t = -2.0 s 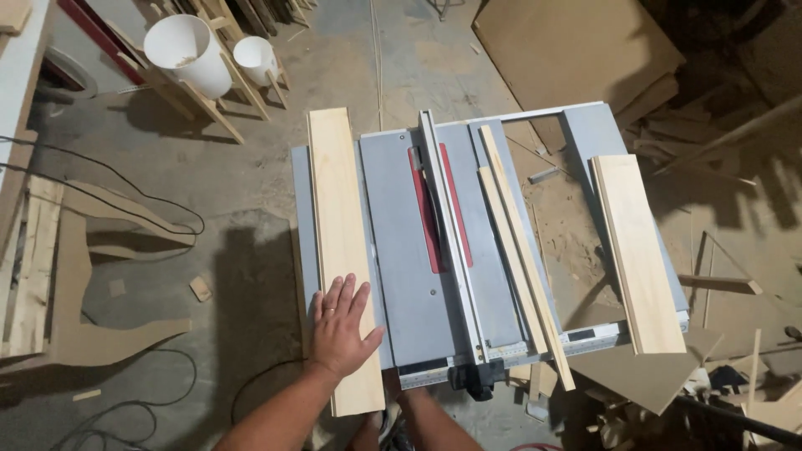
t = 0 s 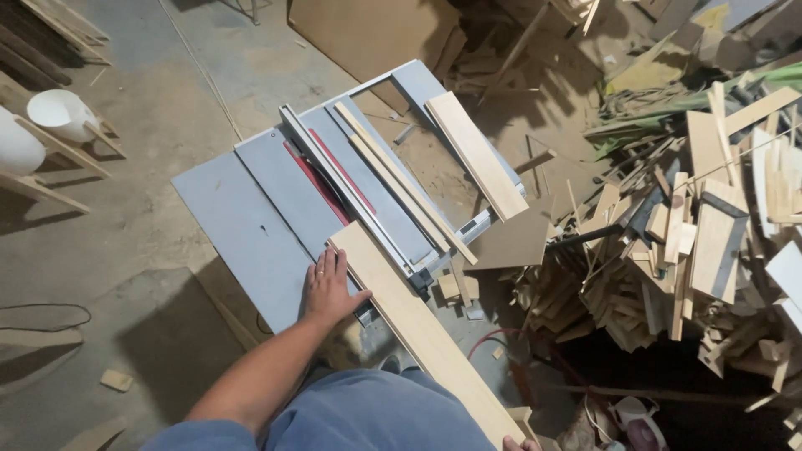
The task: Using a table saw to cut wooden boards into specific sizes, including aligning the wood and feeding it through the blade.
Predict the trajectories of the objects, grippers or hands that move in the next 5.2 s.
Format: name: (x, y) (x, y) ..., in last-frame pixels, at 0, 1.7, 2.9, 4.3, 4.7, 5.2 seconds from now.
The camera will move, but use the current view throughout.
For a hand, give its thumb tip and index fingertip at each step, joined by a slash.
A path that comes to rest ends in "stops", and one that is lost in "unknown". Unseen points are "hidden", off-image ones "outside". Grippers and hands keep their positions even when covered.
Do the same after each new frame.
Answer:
long pale wooden board: (424, 338) (398, 313) (389, 298) (375, 277) (370, 270) (365, 259)
left hand: (372, 296)/(342, 253) (354, 267)/(322, 226) (343, 253)/(317, 218) (347, 260)/(326, 227) (345, 257)/(326, 227) (352, 264)/(332, 233)

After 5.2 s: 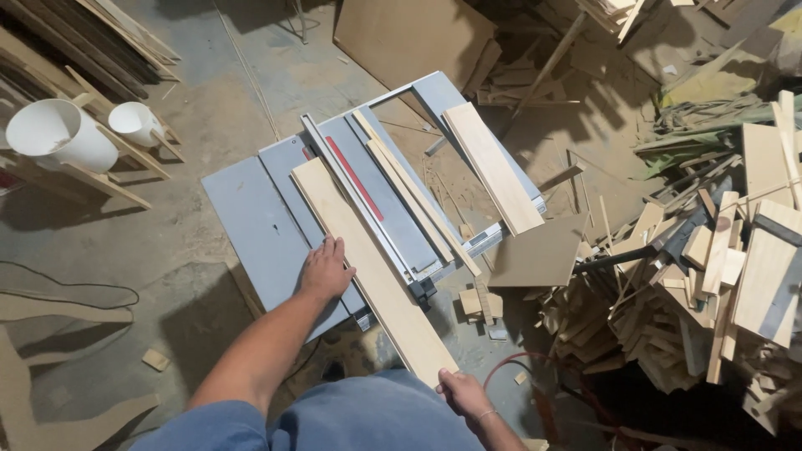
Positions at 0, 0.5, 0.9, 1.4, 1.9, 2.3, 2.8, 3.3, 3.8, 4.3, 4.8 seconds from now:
long pale wooden board: (367, 264) (362, 256) (358, 251) (353, 240) (348, 229) (346, 223) (345, 216) (335, 205) (329, 196) (323, 188) (318, 182)
left hand: (355, 268)/(339, 237) (360, 278)/(344, 245) (368, 287)/(350, 253) (376, 302)/(360, 265) (390, 321)/(372, 279) (400, 333)/(378, 284) (399, 326)/(380, 283) (387, 310)/(377, 281) (377, 300)/(370, 271) (371, 289)/(363, 264) (367, 282)/(358, 256)
right hand: (441, 371)/(439, 391) (434, 357)/(431, 377) (429, 349)/(426, 368) (421, 334)/(418, 354) (414, 320)/(410, 341) (410, 312)/(407, 331) (405, 317)/(402, 325) (393, 312)/(385, 317) (409, 305)/(409, 281) (414, 316)/(409, 281) (412, 323)/(410, 282)

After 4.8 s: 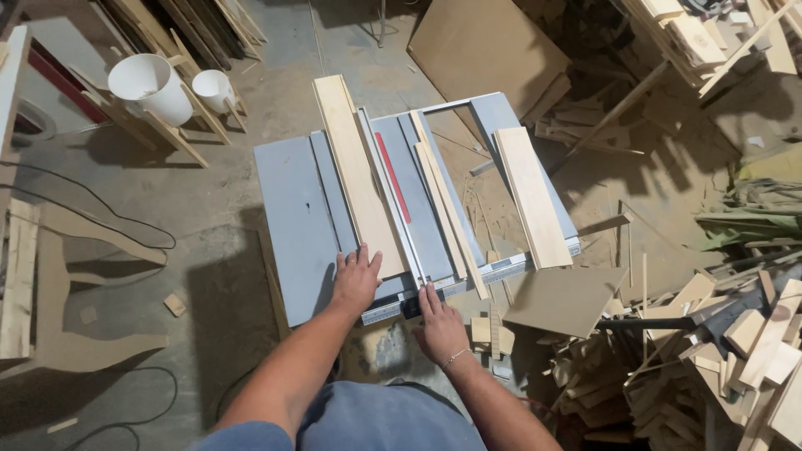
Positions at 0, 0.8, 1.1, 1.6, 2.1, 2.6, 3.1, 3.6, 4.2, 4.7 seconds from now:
long pale wooden board: (357, 175) (354, 165) (354, 161) (352, 153) (346, 148) (344, 144) (339, 133) (343, 129) stops
left hand: (380, 282)/(378, 254) (375, 269)/(373, 243) (374, 263)/(373, 237) (372, 255)/(371, 229) (370, 251)/(369, 223) (370, 245)/(368, 218) (369, 239)/(367, 212) (366, 234)/(366, 206) (366, 233)/(369, 206) (361, 226)/(367, 200)
right hand: (413, 333)/(421, 292) (413, 333)/(421, 292) (409, 328)/(422, 289) (413, 331)/(421, 289) (414, 333)/(423, 291) (408, 327)/(421, 292) (411, 319)/(423, 292) (411, 195)/(411, 192) (351, 111)/(358, 120) (349, 107)/(355, 115)

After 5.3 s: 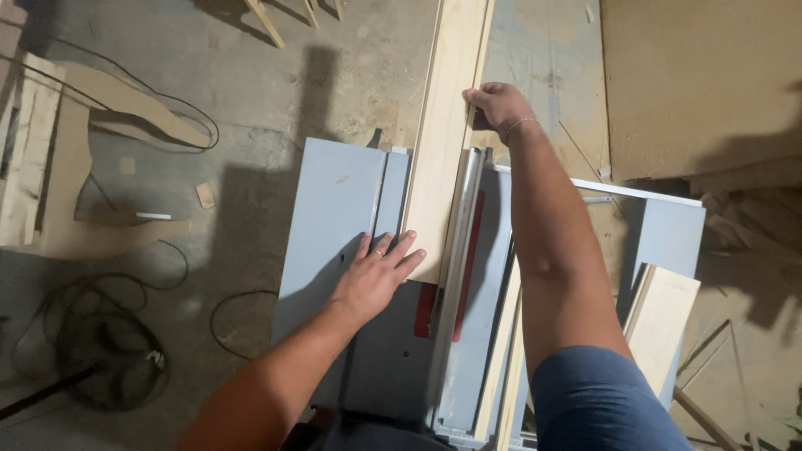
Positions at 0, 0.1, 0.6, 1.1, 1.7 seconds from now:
long pale wooden board: (447, 125) (447, 120) (448, 93) (474, 92) (441, 150)
thin wooden strip: (472, 121) (472, 114) (480, 79) (585, 63) (490, 285)
left hand: (400, 281)/(422, 253) (381, 265)/(423, 243) (387, 250)/(426, 231) (382, 233)/(402, 200) (370, 240)/(377, 212)
right hand: (469, 89)/(471, 98) (467, 81)/(469, 96) (491, 12)/(487, 24) outside (499, 259)/(494, 261)

